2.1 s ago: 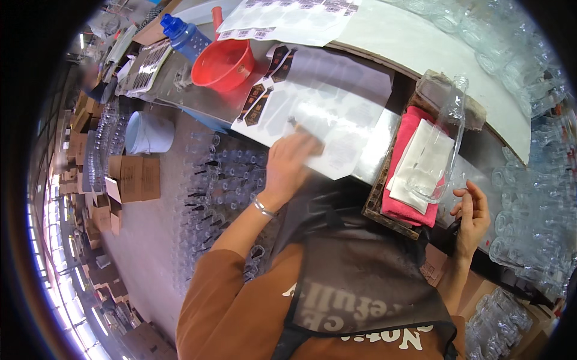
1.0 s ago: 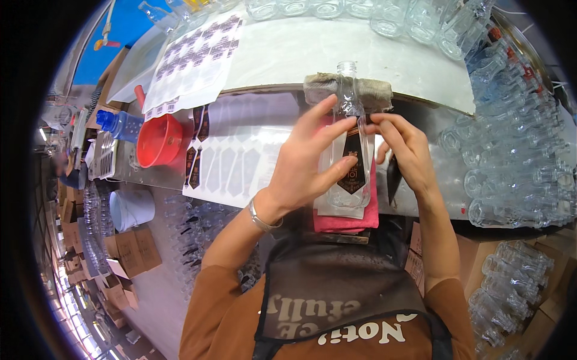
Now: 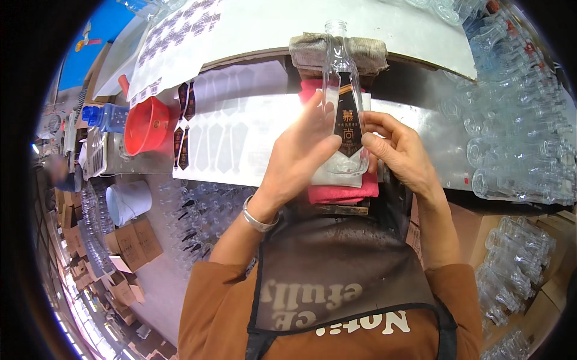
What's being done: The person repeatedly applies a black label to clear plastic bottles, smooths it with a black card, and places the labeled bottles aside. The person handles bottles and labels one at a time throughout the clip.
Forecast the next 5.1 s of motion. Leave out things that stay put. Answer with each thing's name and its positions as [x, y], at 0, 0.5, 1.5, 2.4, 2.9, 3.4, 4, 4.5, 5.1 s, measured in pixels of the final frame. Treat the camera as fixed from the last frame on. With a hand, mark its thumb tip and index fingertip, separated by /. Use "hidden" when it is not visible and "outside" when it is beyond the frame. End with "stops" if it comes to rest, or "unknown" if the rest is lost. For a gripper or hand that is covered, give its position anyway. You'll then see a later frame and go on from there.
black card: [383, 175] [380, 179] hidden hidden [417, 128] [402, 126] [366, 60] [351, 52] [391, 72]
left hand: [337, 138]/[320, 92] [338, 140]/[320, 92] [338, 65]/[326, 69] [342, 73]/[328, 70] [343, 77]/[329, 70] [344, 80]/[330, 69] [347, 80]/[333, 69] [350, 80]/[335, 69] [343, 66]/[331, 71]
right hand: [363, 137]/[358, 119] [356, 142]/[358, 118] [355, 137]/[357, 113] [354, 137]/[357, 112] [425, 92]/[401, 97] [422, 94]/[399, 102] [375, 52]/[364, 33] [362, 42]/[349, 24] [407, 62]/[401, 48]

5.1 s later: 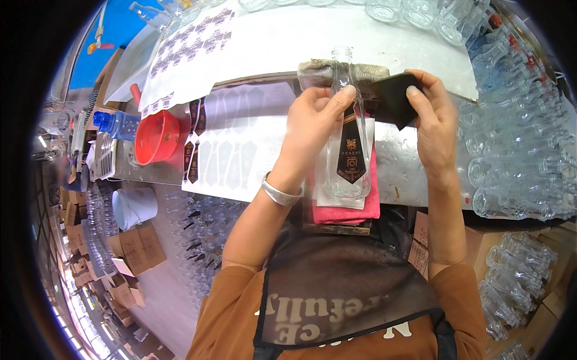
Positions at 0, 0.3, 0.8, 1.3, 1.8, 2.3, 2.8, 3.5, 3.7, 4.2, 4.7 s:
black card: [395, 97] [393, 129] [383, 145] [369, 77] [341, 194] [383, 140] [375, 121] [363, 93] [365, 81] [405, 146] [380, 157]
left hand: [349, 91]/[338, 95] [348, 85]/[341, 93] [339, 93]/[338, 95] [357, 147]/[330, 107] [345, 206]/[315, 136] [337, 197]/[319, 132] [345, 193]/[319, 133] [343, 199]/[320, 136] [343, 200]/[319, 137] [345, 84]/[338, 110] [335, 92]/[339, 115]
right hand: [410, 87]/[405, 73] [397, 91]/[380, 95] [361, 94]/[358, 111] [374, 82]/[362, 61] [359, 183]/[344, 169] [390, 166]/[376, 153] [346, 212]/[332, 201] [372, 83]/[372, 65] [373, 73]/[369, 52] [405, 100]/[389, 109] [346, 96]/[355, 116]

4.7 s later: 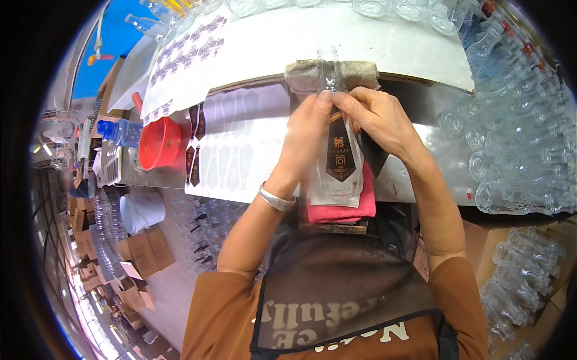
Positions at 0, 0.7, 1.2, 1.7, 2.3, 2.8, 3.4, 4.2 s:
clear bottle: [336, 128] [335, 130] [330, 131] [338, 129] [341, 131] [345, 129] [343, 126] [357, 124]
black tie-shaped label: [339, 147] [340, 145] [337, 153] [342, 145] [344, 142] [343, 136] [343, 131] [354, 134]
barcode label: hidden hidden hidden hidden hidden hidden [203, 54] [199, 72]
black card: [374, 155] [389, 129] hidden hidden [349, 118] [393, 206] [403, 204] [414, 202]
left hand: [324, 91]/[332, 114] [310, 87]/[329, 99] [272, 112]/[285, 104] [332, 46]/[317, 31] [336, 190]/[306, 132] [355, 192]/[319, 122] [340, 188]/[316, 140] [226, 91]/[209, 75]
right hand: [336, 95]/[348, 114] [392, 89]/[376, 96] [343, 126]/[322, 117] [368, 216]/[353, 208] [369, 131]/[359, 119] [382, 149]/[364, 169] [363, 183]/[370, 168] [402, 156]/[402, 143]

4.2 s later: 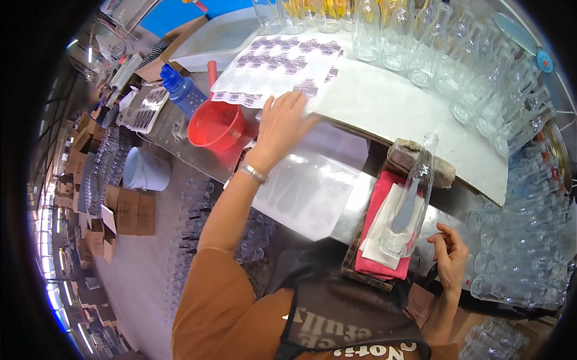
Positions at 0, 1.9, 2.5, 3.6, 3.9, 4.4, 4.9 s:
clear bottle: [410, 200] [398, 193] [401, 194] [402, 194] [403, 194] [404, 199] [408, 196]
barcode label: [307, 89] [409, 220] [407, 216] [409, 219] [410, 220] [406, 224] [405, 222]
black card: [432, 274] hidden [411, 258] [434, 241] [437, 215] [408, 206] [400, 220]
left hand: [315, 119]/[304, 95] [396, 223]/[411, 194] [399, 220]/[413, 191] unknown
right hand: [435, 237]/[438, 226] [400, 251]/[414, 219] [408, 216]/[416, 196] [452, 199]/[437, 196] [440, 212]/[445, 192] [412, 207]/[409, 186] [415, 218]/[412, 213]

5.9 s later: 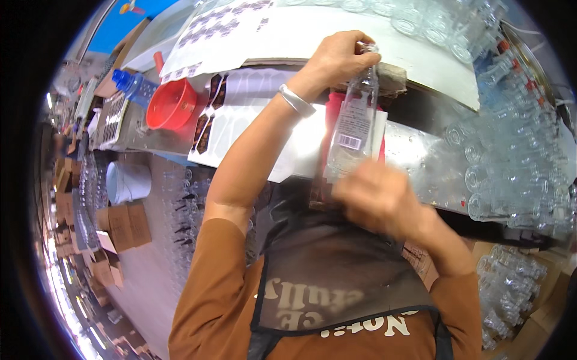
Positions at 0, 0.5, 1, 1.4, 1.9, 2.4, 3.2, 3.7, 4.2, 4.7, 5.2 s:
clear bottle: [355, 119] [178, 212] [251, 222] [253, 223] hidden hidden hidden hidden hidden hidden hidden
clear bottle: [478, 38] [478, 38] [478, 38] [478, 38] [478, 38] [495, 36] [362, 110] stops
black tie-shaped label: [219, 93] [219, 93] [219, 93] [219, 93] [219, 93] [219, 93] [219, 93] [219, 93] [233, 101] [245, 153] [360, 85]
barcode label: [353, 128] [183, 210] hidden hidden hidden hidden hidden hidden hidden hidden hidden
black card: [373, 144] [375, 146] [353, 131] [352, 146] [505, 90] [496, 58] [444, 143] [402, 193] [395, 193] [403, 198] [402, 193]
left hand: [384, 57]/[370, 43] [159, 209]/[144, 190] [250, 227]/[243, 224] [253, 227]/[245, 224] [210, 202]/[206, 196] [266, 130]/[268, 117] [363, 135]/[338, 94] [261, 117]/[237, 104] [254, 128]/[235, 111] [244, 178]/[245, 170] [358, 117]/[365, 108]
right hand: [352, 198]/[342, 190] [386, 144]/[382, 124] [362, 125]/[357, 110] [358, 146]/[354, 129] [516, 46]/[497, 47] [494, 13]/[501, 9] [378, 157]/[383, 134] [404, 153]/[399, 144] [397, 153]/[393, 145] [407, 157]/[403, 150] [401, 156]/[398, 149]

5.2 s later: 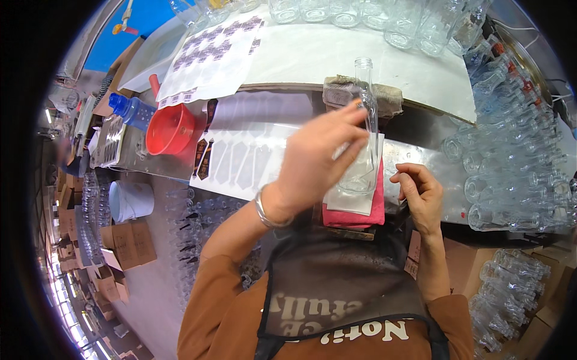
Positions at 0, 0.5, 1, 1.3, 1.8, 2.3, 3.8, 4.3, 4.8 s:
black tie-shaped label: [359, 110] [361, 145] stops
black card: [403, 211] [393, 190] [382, 203] [382, 202] hidden hidden [396, 176] [391, 198] [393, 196]
left hand: [358, 142]/[364, 134] [361, 158]/[363, 133] [361, 148]/[367, 110] [362, 147]/[367, 110] [356, 175]/[336, 124] [352, 160]/[343, 125] [356, 143]/[353, 105] [363, 147]/[360, 109] unknown
right hand: [401, 175]/[397, 168] [378, 150]/[381, 133] [363, 165]/[377, 130] [364, 164]/[376, 127] [370, 165]/[376, 133] [369, 163]/[374, 134] [383, 119]/[371, 118] [369, 154]/[369, 141] [374, 152]/[376, 133]

